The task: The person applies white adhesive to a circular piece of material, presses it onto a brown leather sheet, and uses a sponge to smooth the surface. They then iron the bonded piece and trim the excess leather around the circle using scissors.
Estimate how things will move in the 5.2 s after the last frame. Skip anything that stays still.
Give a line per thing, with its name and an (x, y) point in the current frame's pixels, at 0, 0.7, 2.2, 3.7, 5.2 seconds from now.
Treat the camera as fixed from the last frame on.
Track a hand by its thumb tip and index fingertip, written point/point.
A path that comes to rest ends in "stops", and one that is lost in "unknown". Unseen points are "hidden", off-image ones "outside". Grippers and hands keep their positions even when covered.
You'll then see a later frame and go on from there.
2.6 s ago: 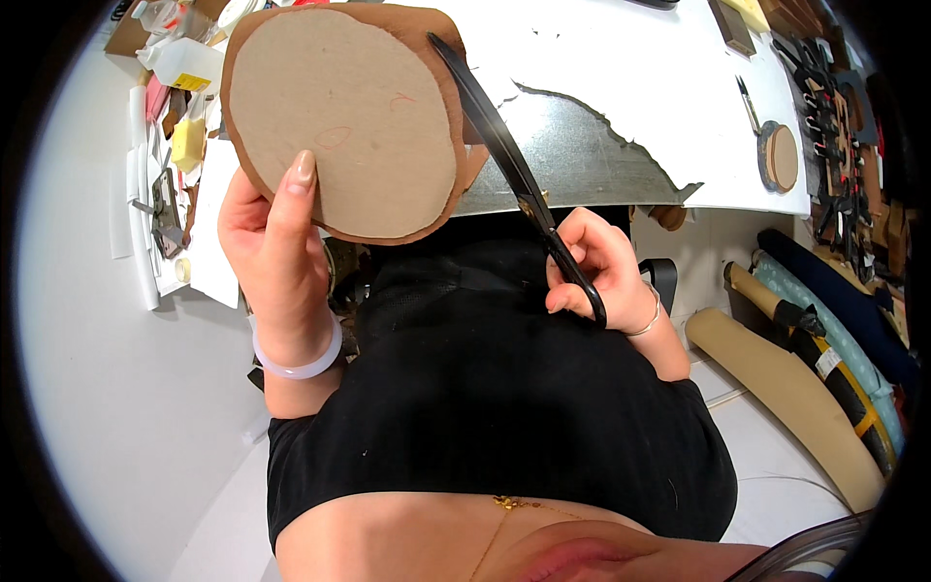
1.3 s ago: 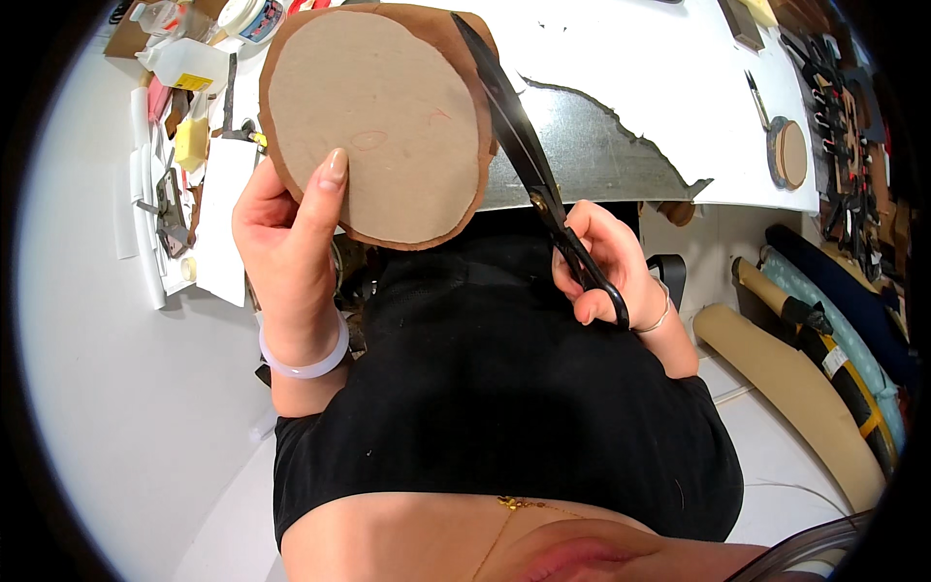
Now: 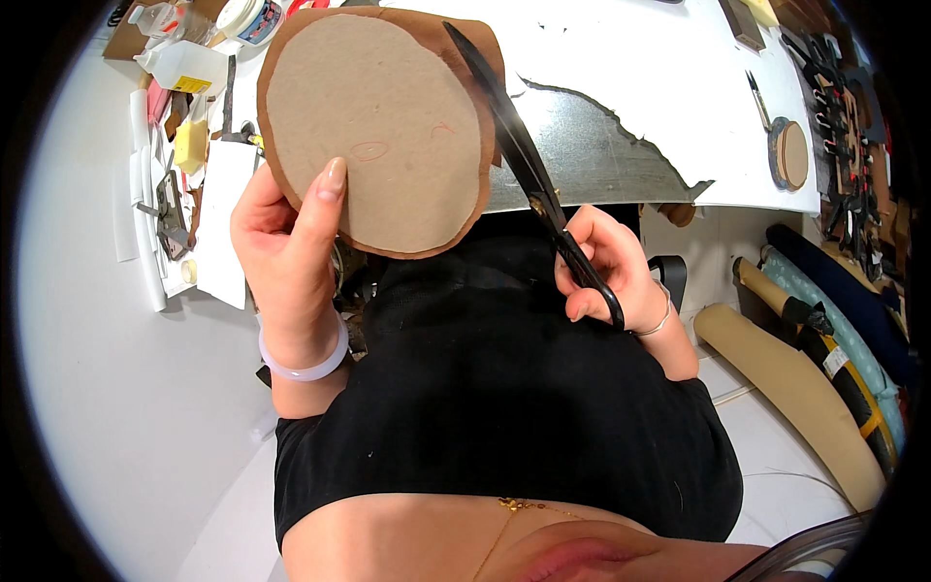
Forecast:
oval cardboard bonded to brown leather: (375, 132) (359, 135) (389, 149) (411, 155) (380, 137)
large black scissors: (540, 201) (535, 202) (546, 208) (547, 196) (535, 182)
left hand: (327, 172)/(325, 139) (297, 181)/(299, 139) (334, 186)/(332, 153) (361, 195)/(356, 163) (315, 140)/(340, 116)
right hand: (562, 323)/(575, 260) (559, 324)/(573, 263) (604, 337)/(578, 266) (571, 326)/(579, 260) (577, 282)/(569, 244)

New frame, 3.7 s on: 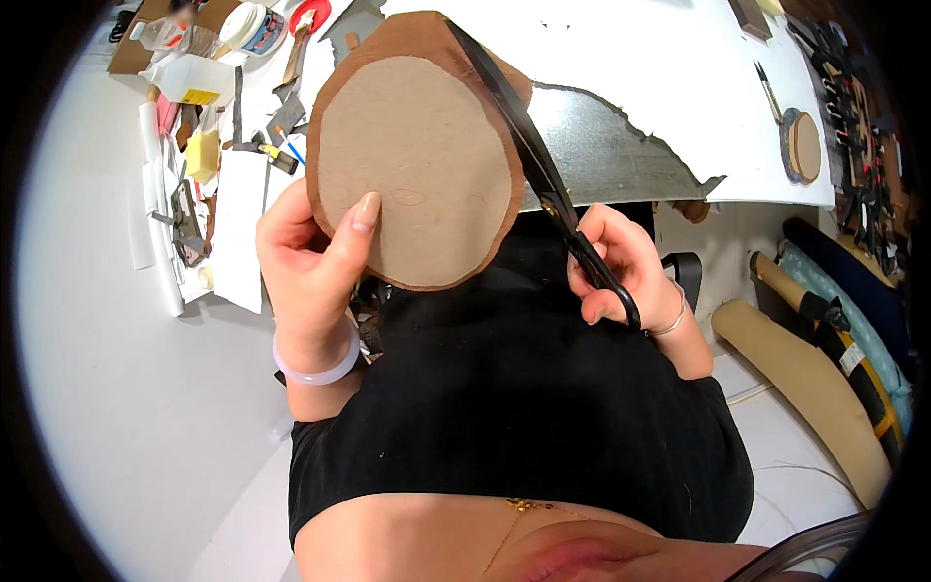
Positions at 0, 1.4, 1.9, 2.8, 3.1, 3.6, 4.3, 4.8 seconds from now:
oval cardboard bonded to brown leather: (415, 163) (386, 145) (347, 137) (390, 154) (401, 152) (411, 154) (401, 155) (387, 158)
large black scissors: (554, 198) (542, 184) (540, 194) (542, 189) stops
left hand: (366, 204)/(361, 173) (321, 151)/(345, 125) (314, 165)/(316, 128) (354, 183)/(341, 138) (367, 180)/(351, 136) (378, 187)/(363, 140) (364, 186)/(350, 139) (345, 183)/(333, 137)
right hand: (580, 328)/(589, 261) (585, 284)/(578, 245) (604, 285)/(578, 257) (580, 310)/(580, 253) (583, 309)/(580, 250) (586, 304)/(583, 250) (576, 301)/(587, 251) (569, 301)/(587, 255)

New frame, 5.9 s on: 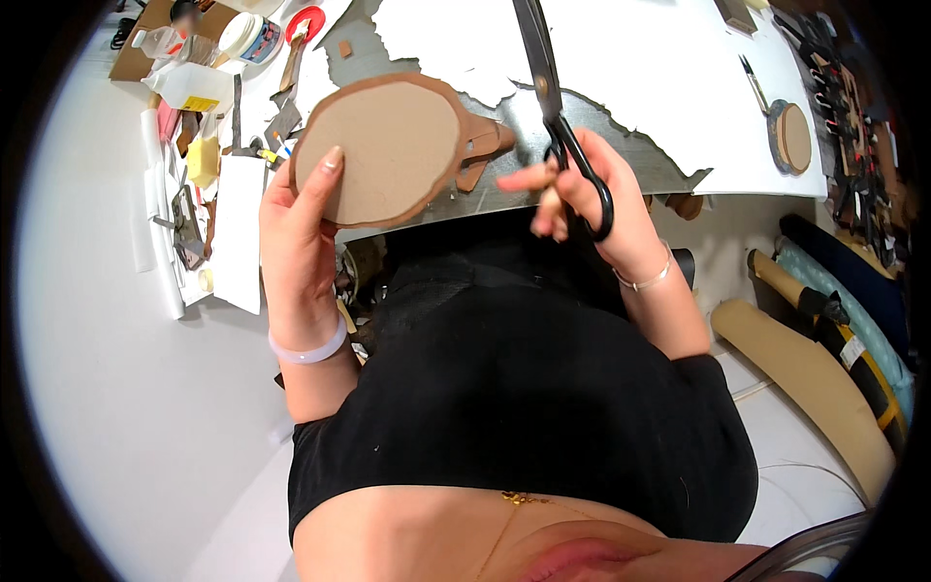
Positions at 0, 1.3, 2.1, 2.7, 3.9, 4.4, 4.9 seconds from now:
oval cardboard bonded to brown leather: (378, 150) (246, 111) (270, 97) (261, 103) (229, 118) (241, 111) (244, 109)
large black scissors: (550, 99) (494, 119) (465, 130) (468, 134) (453, 151) (464, 143) (467, 142)
left hand: (329, 156)/(331, 131) (234, 173)/(249, 140) (257, 173)/(276, 135) (246, 180)/(267, 143) (215, 201)/(226, 165) (223, 190)/(238, 161) (222, 189)/(234, 159)
right hand: (548, 174)/(561, 166) (534, 273)/(466, 196) (467, 308)/(480, 225) (467, 301)/(489, 227) (479, 336)/(487, 244) (472, 317)/(491, 235) (468, 301)/(493, 235)

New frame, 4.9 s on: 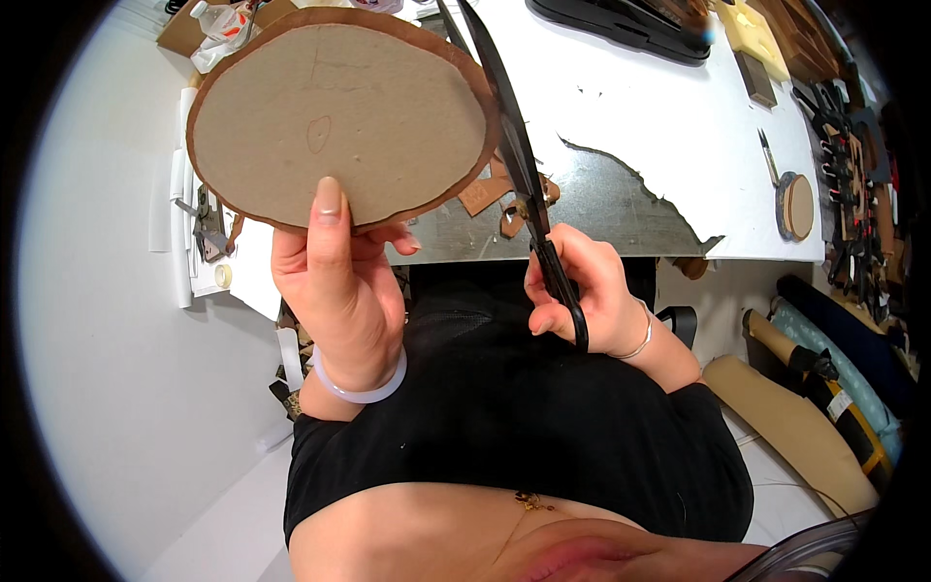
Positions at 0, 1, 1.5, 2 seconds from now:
oval cardboard bonded to brown leather: (342, 121) (312, 130) (300, 133) (313, 137)
large black scissors: (531, 196) (513, 200) (548, 179) (502, 208)
left hand: (310, 195)/(319, 168) (278, 199)/(292, 173) (270, 193)/(290, 179) (291, 202)/(299, 174)
right hand: (518, 337)/(540, 281) (510, 334)/(541, 287) (548, 314)/(544, 272) (508, 339)/(534, 290)

